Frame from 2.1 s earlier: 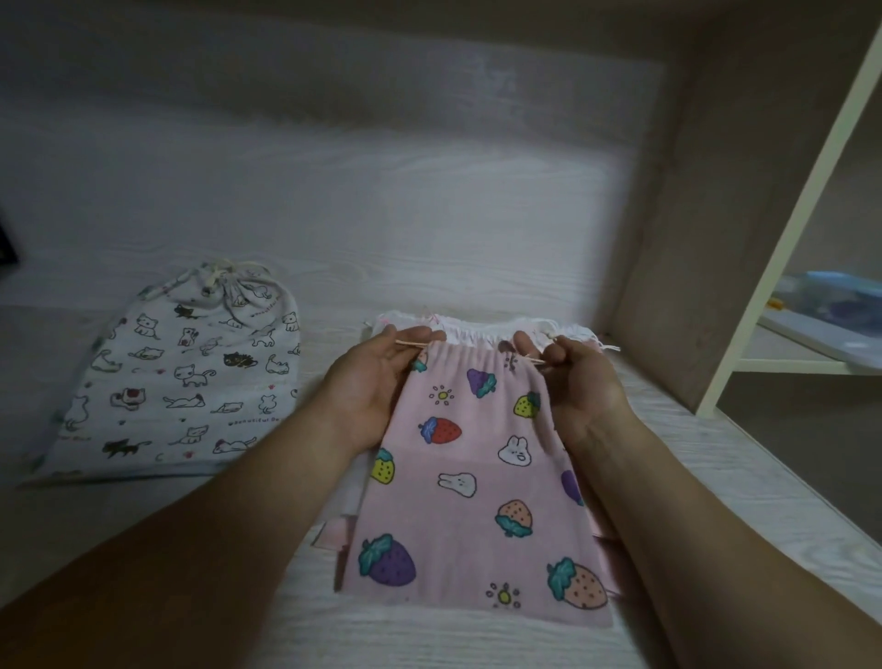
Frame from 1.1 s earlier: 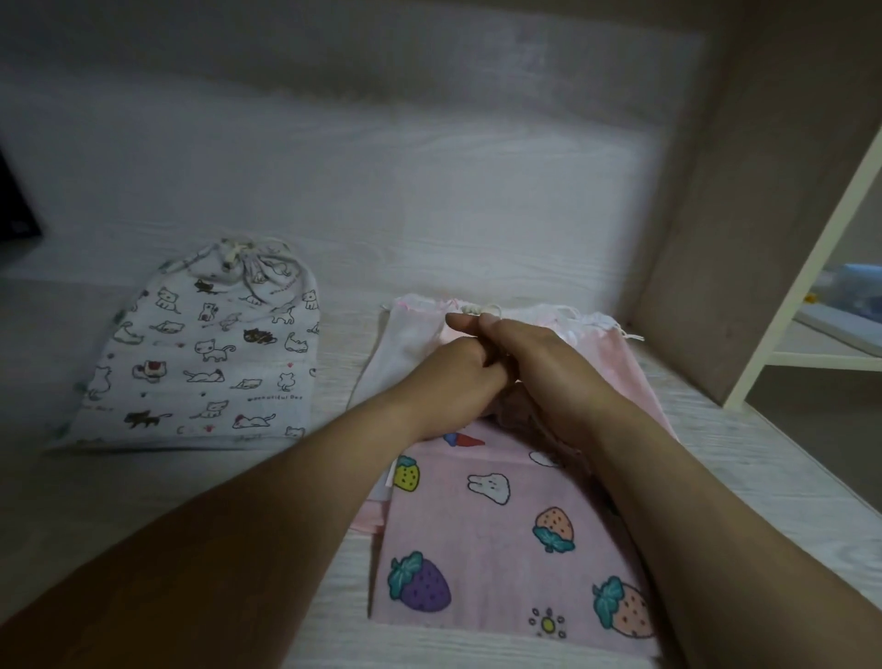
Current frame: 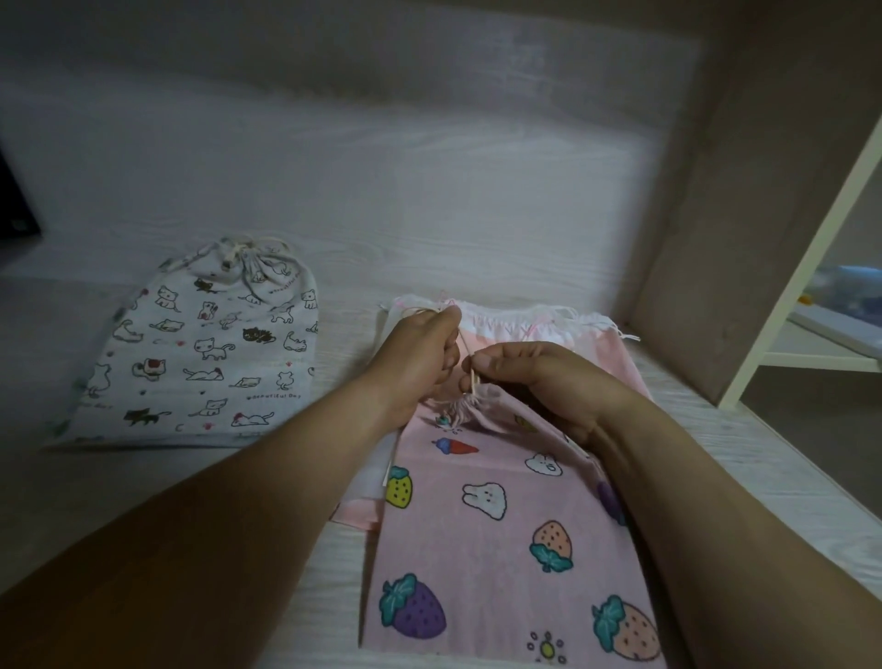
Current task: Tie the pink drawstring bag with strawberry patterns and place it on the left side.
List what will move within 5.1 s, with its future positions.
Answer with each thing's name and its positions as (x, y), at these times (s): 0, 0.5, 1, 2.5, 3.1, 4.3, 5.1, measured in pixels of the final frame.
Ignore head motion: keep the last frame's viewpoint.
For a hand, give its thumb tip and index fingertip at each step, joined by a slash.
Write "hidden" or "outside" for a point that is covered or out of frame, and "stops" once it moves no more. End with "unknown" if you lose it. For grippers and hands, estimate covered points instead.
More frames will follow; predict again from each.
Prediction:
pink strawberry-patterned drawstring bag: (506, 503) (503, 496) (503, 518) (499, 482) (500, 483) (513, 495) (512, 483)
left hand: (452, 312)/(447, 340) (425, 300)/(419, 321) (434, 285)/(465, 309) (472, 356)/(456, 391) (475, 369)/(480, 384) (475, 368)/(474, 377) (465, 348)/(464, 371)
right hand: (478, 372)/(464, 375) (498, 358)/(495, 361) (459, 374)/(459, 401) (492, 353)/(494, 364) (492, 352)/(493, 365) (486, 353)/(485, 357) (508, 344)/(510, 346)

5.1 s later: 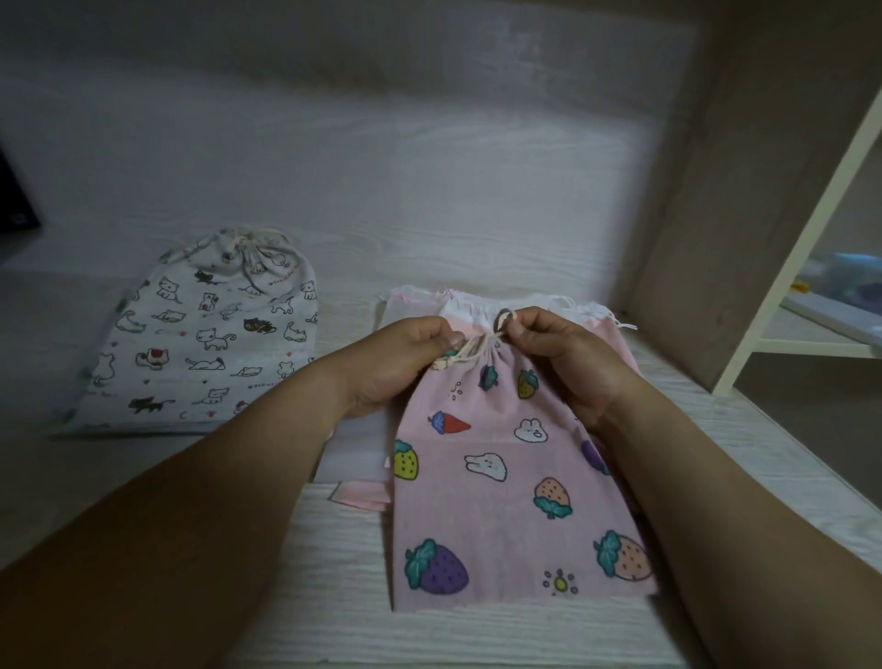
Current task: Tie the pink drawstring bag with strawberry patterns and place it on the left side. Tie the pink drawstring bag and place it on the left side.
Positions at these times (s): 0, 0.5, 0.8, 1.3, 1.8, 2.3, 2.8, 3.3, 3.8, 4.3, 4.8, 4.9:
pink strawberry-patterned drawstring bag: (507, 466) (509, 456) (496, 438) (486, 423) (420, 418) (201, 279) (225, 352) (215, 341) stops
pink drawstring bag with small white hearts: (471, 320) (471, 320) (471, 320) (471, 320) (471, 320) (471, 320) (471, 320) (471, 320) (507, 409) (472, 461) (478, 471) (477, 468)
left hand: (461, 337)/(460, 359) (463, 310)/(473, 348) (449, 319)/(456, 334) (451, 336)/(452, 353) (380, 295)/(401, 314) (163, 185)/(176, 197) (231, 280)/(232, 249) (391, 316)/(395, 328) (452, 339)/(446, 310) (410, 355)/(411, 341) (439, 311)/(455, 325) (436, 306)/(452, 322)
right hand: (503, 332)/(505, 334) (493, 342)/(495, 361) (505, 317)/(498, 344) (502, 346)/(503, 370) (479, 305)/(487, 348) (300, 198)/(296, 225) (283, 292)/(298, 275) (435, 321)/(427, 331) (562, 347)/(561, 352) (511, 360)/(506, 337) (563, 316)/(557, 324) (575, 307)/(547, 325)

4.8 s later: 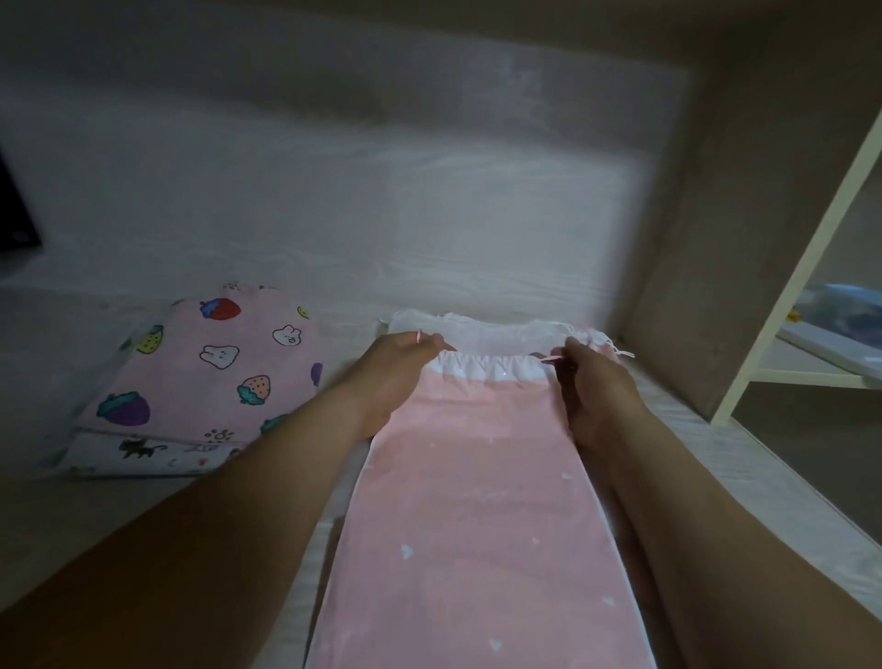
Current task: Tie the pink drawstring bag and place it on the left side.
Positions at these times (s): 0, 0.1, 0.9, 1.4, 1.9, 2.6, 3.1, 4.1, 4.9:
pink drawstring bag with small white hearts: (482, 503) (481, 500) (483, 499) (497, 508) (499, 514) (498, 558) (498, 555) (491, 538) (492, 573)
left hand: (441, 337)/(457, 351) (439, 332)/(454, 347) (415, 318)/(444, 332) (388, 317)/(400, 342) (387, 321)/(382, 341) (522, 394)/(513, 398) (476, 345)/(475, 371) (438, 316)/(424, 340) (425, 279)/(450, 273)
right hand: (564, 344)/(558, 352) (576, 335)/(549, 353) (550, 342)/(542, 351) (577, 352)/(587, 361) (597, 353)/(616, 365) (484, 327)/(449, 335) (483, 325)/(460, 350) (497, 363)/(491, 374) (451, 387)/(461, 420)

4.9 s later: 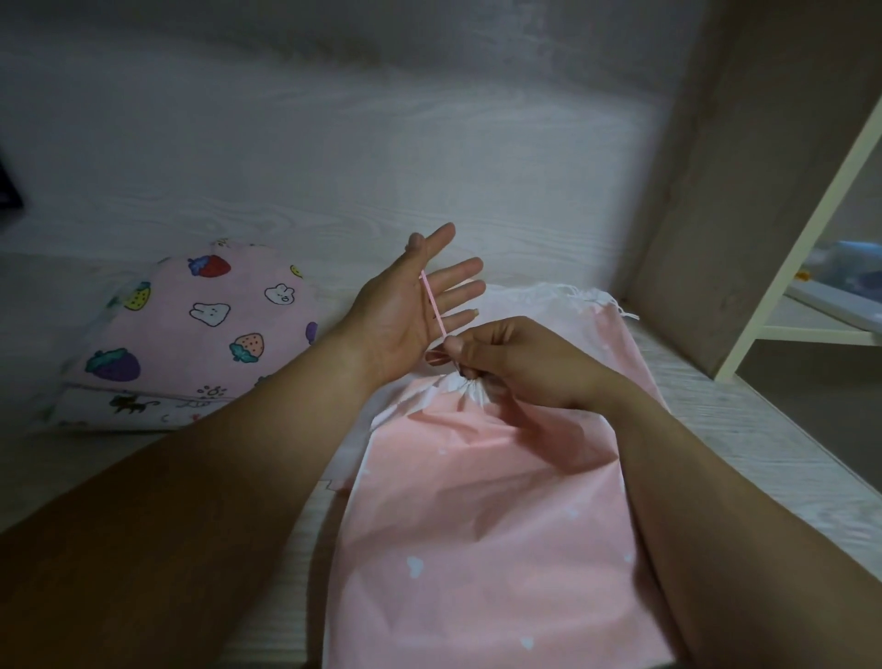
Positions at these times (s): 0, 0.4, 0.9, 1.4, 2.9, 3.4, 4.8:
pink drawstring bag with small white hearts: (489, 521) (486, 504) (481, 492) (486, 495) (487, 502) (502, 502) (502, 478)
left hand: (421, 231)/(448, 227) (499, 296)/(478, 295) (475, 333)/(476, 347) (479, 346)/(476, 349) (477, 346)/(462, 345) (478, 337)/(474, 347) (442, 316)/(433, 329)
right hand: (448, 342)/(459, 377) (479, 332)/(479, 360) (492, 334)/(488, 343) (488, 335)/(497, 342) (477, 326)/(481, 329) (484, 319)/(487, 321) (510, 317)/(515, 326)

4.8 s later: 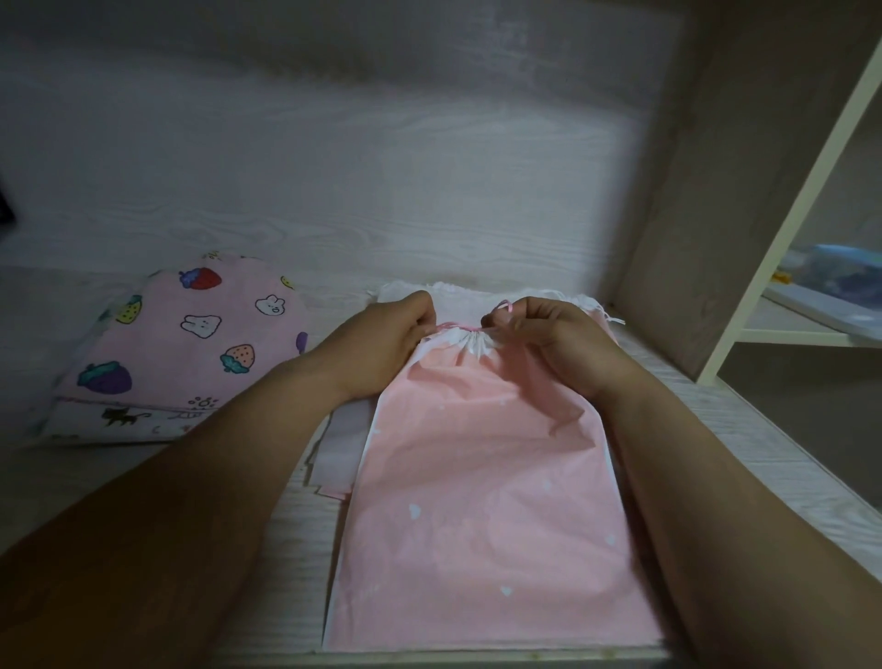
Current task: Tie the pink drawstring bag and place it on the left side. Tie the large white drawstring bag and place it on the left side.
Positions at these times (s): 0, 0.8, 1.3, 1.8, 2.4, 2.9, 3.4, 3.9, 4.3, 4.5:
pink drawstring bag with small white hearts: (489, 483) (477, 474) (465, 434) (344, 398) (200, 355) (171, 334) stops
large white drawstring bag: (466, 303) (466, 303) (466, 303) (466, 303) (466, 303) (466, 303) (466, 303) (480, 386) (483, 396) (479, 399)
left hand: (430, 325)/(421, 337) (458, 334)/(427, 365) (431, 294)/(425, 318) (278, 283)/(293, 295) (257, 308)/(255, 264) (282, 269)/(291, 258) (417, 320)/(394, 296) (389, 324)/(380, 318) (399, 303)/(384, 324) (402, 300)/(387, 331)
right hand: (497, 324)/(501, 333) (488, 338)/(506, 364) (494, 337)/(492, 359) (422, 307)/(420, 333) (268, 310)/(291, 331) (435, 268)/(428, 287) (617, 328)/(598, 309) (554, 332)/(553, 317) (569, 323)/(574, 322) (561, 330)/(570, 323)

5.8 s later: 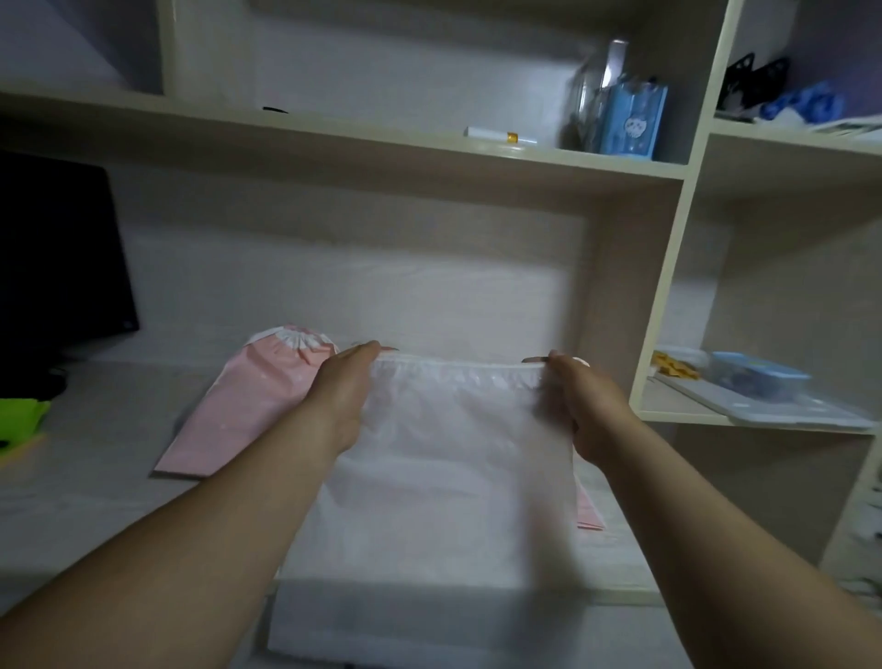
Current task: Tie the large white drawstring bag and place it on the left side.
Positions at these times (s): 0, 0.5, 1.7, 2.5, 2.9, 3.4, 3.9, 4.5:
large white drawstring bag: (448, 503) (443, 516) (456, 533) (456, 536) (453, 541) (418, 531) (430, 533) (393, 543)
left hand: (381, 348)/(400, 356) (364, 364)/(386, 378) (337, 358)/(329, 373) (500, 362)/(498, 369) (470, 336)/(472, 352) (441, 333)/(437, 340) (403, 341)/(381, 348) (441, 314)/(445, 304)
right hand: (546, 357)/(533, 370) (529, 373)/(510, 398) (589, 388)/(598, 400) (467, 315)/(440, 337) (466, 282)/(451, 322) (439, 389)/(439, 409) (479, 425)/(482, 429) (443, 425)/(433, 429)

